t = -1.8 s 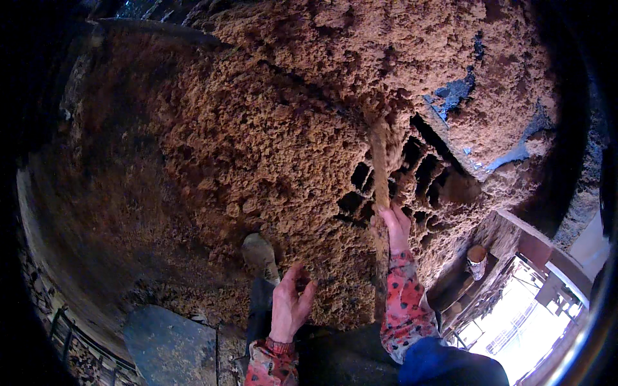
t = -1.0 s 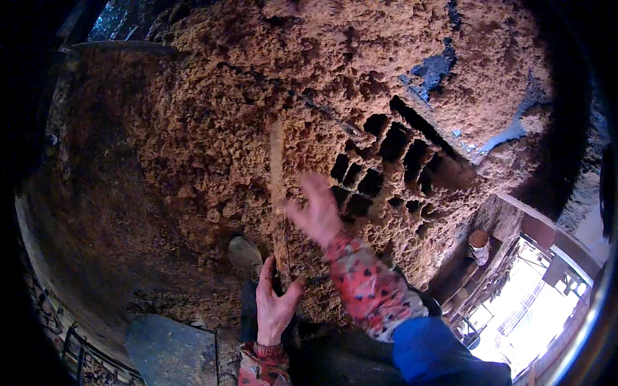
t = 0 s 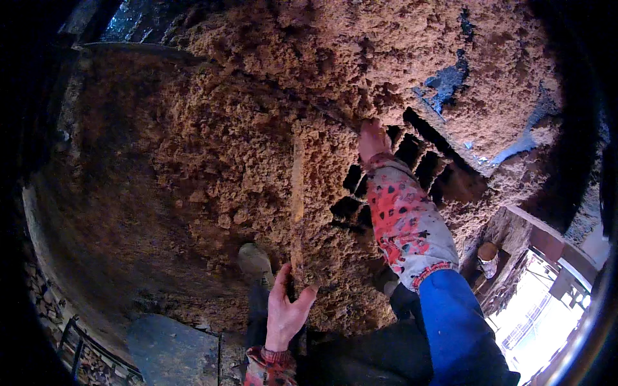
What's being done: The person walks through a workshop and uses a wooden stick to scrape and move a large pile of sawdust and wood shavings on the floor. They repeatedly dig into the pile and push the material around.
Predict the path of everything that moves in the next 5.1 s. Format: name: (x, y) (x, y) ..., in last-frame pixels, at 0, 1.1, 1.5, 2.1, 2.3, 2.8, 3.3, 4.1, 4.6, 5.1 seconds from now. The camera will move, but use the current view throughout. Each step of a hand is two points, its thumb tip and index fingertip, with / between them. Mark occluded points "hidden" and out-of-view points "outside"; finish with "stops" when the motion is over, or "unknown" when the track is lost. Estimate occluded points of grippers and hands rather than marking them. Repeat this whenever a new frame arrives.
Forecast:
flat wooden plank: (297, 207) (295, 208) (301, 210) (266, 160) (344, 105) (441, 164) (370, 66) (407, 20) (489, 89) (459, 93)
thin dark twig: (340, 118) (399, 183) hidden hidden hidden hidden hidden hidden hidden hidden
left hand: (311, 285)/(294, 265) (312, 284)/(293, 264) (314, 288)/(297, 264) (290, 288)/(267, 254) (305, 290)/(285, 254) (320, 290)/(303, 259) (336, 281)/(324, 257) (335, 276)/(317, 246) (332, 271)/(313, 240) (337, 267)/(319, 237)
right hand: (353, 135)/(360, 129) (407, 212)/(406, 215) (345, 211)/(346, 200) (241, 140)/(254, 103) (302, 67)/(306, 61) (457, 147)/(446, 137) (396, 6)/(381, 6) outside (506, 51)/(493, 49) (464, 62)/(459, 47)

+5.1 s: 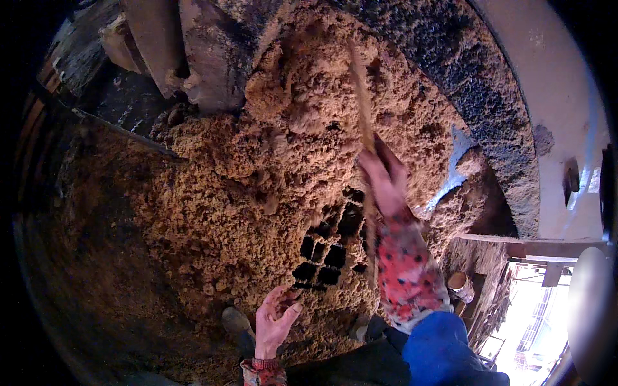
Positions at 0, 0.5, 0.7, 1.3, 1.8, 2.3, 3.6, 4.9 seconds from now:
flat wooden plank: (370, 174) (408, 155) (433, 194) (382, 118) (359, 208) (360, 100) (396, 145) (375, 251)
left hand: (301, 304)/(288, 286) (309, 303)/(296, 284) (311, 304)/(299, 285) (311, 304)/(296, 286) (317, 302)/(303, 284) (318, 299)/(302, 280) (313, 288)/(297, 268) (318, 318)/(305, 300)
right hand: (369, 152)/(371, 137) (405, 131)/(401, 125) (434, 169)/(429, 171) (405, 73)/(394, 69) (356, 202)/(354, 188) (345, 51)/(344, 48) (405, 110)/(405, 105) (371, 246)/(374, 237)

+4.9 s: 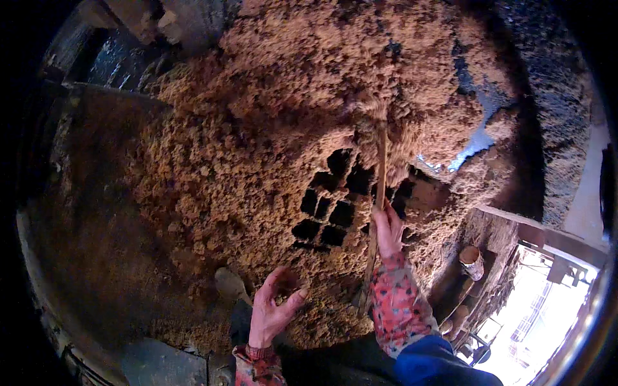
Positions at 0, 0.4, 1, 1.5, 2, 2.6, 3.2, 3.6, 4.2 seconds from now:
flat wooden plank: (378, 212) (241, 164) (370, 235) (280, 235) (213, 247) (181, 225) (235, 219) (315, 212) (278, 255)
left hand: (304, 292)/(289, 268) (296, 292)/(280, 271) (296, 291)/(279, 270) (271, 287)/(256, 272) (215, 287)/(204, 275) (190, 292)/(180, 280) (214, 299)/(203, 284) (235, 302)/(223, 286) (258, 300)/(244, 285)
right hand: (373, 206)/(377, 196) (228, 154)/(248, 131) (365, 222)/(367, 221) (274, 237)/(274, 220) (204, 249)/(214, 240) (178, 229)/(180, 224) (227, 219)/(242, 217) (304, 214)/(313, 206) (275, 259)/(282, 256)

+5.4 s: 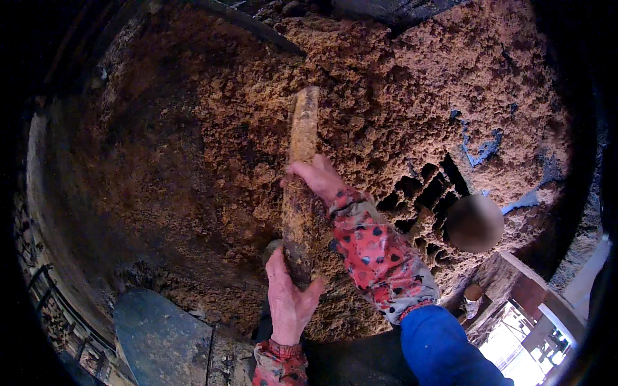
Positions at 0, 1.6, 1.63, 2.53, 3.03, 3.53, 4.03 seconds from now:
flat wooden plank: (302, 188) (349, 220) (334, 211) (381, 265) (388, 266) (445, 250) (529, 178)
left hand: (313, 277)/(280, 248) (332, 318)/(320, 280) (330, 318)/(314, 280) (383, 332)/(369, 310) (384, 325)/(373, 303) (416, 328)/(420, 294) (428, 316)/(419, 285)
right hand: (289, 168)/(293, 169) (344, 206)/(346, 193) (330, 203)/(336, 187) (381, 246)/(378, 241) (378, 264)/(375, 259) (437, 258)/(431, 250) (544, 163)/(536, 161)

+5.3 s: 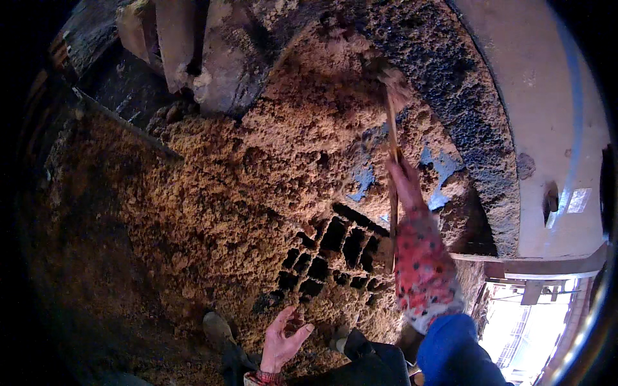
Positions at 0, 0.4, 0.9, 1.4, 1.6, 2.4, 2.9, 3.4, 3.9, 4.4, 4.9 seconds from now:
flat wooden plank: (394, 174) (375, 185) (355, 166) (348, 226) (305, 190) (355, 254) (238, 232) (224, 228) (234, 236) (274, 266) (298, 275)
left hand: (311, 326)/(295, 308) (315, 326)/(300, 308) (307, 328)/(290, 310) (307, 331)/(289, 311) (312, 330)/(296, 310) (304, 330)/(287, 309) (279, 316)/(248, 294) (235, 311)/(218, 289) (239, 318)/(222, 296) (273, 331)/(257, 309) (276, 348)/(270, 324)
right hand: (392, 160)/(386, 159) (379, 173)/(367, 175) (350, 151)/(349, 150) (350, 220)/(340, 218) (298, 154)/(292, 158) (355, 248)/(348, 250) (227, 212)/(230, 211) (206, 190)/(223, 174) (221, 204)/(236, 191) (268, 232)/(285, 223) (298, 252)/(306, 243)

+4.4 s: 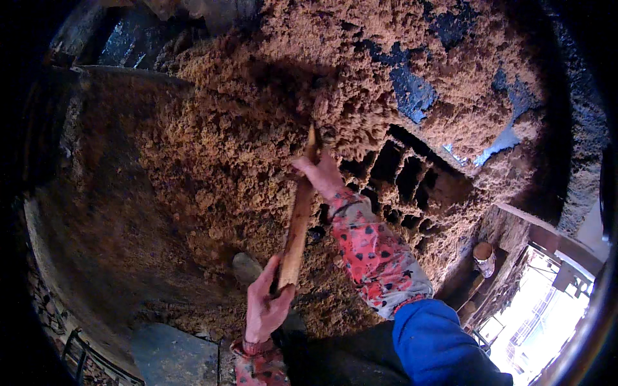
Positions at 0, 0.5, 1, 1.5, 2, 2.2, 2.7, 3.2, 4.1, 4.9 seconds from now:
flat wooden plank: (302, 203) (332, 214) (270, 160) (329, 204) (238, 184) (252, 191) (268, 185) (312, 163) (338, 187) (462, 269)
left hand: (295, 287)/(278, 258) (298, 308)/(293, 278) (292, 272)/(266, 240) (298, 312)/(291, 275) (275, 273)/(245, 248) (292, 283)/(263, 257) (304, 293)/(277, 266) (322, 279)/(303, 245) (338, 286)/(320, 259) (436, 323)/(437, 306)
right hand: (296, 159)/(320, 147) (333, 184)/(346, 172) (249, 121)/(261, 108) (329, 181)/(341, 165) (209, 147)/(229, 126) (224, 161)/(237, 144) (240, 154)/(251, 133) (294, 124)/(306, 100) (328, 161)/(339, 139) (477, 251)/(473, 241)

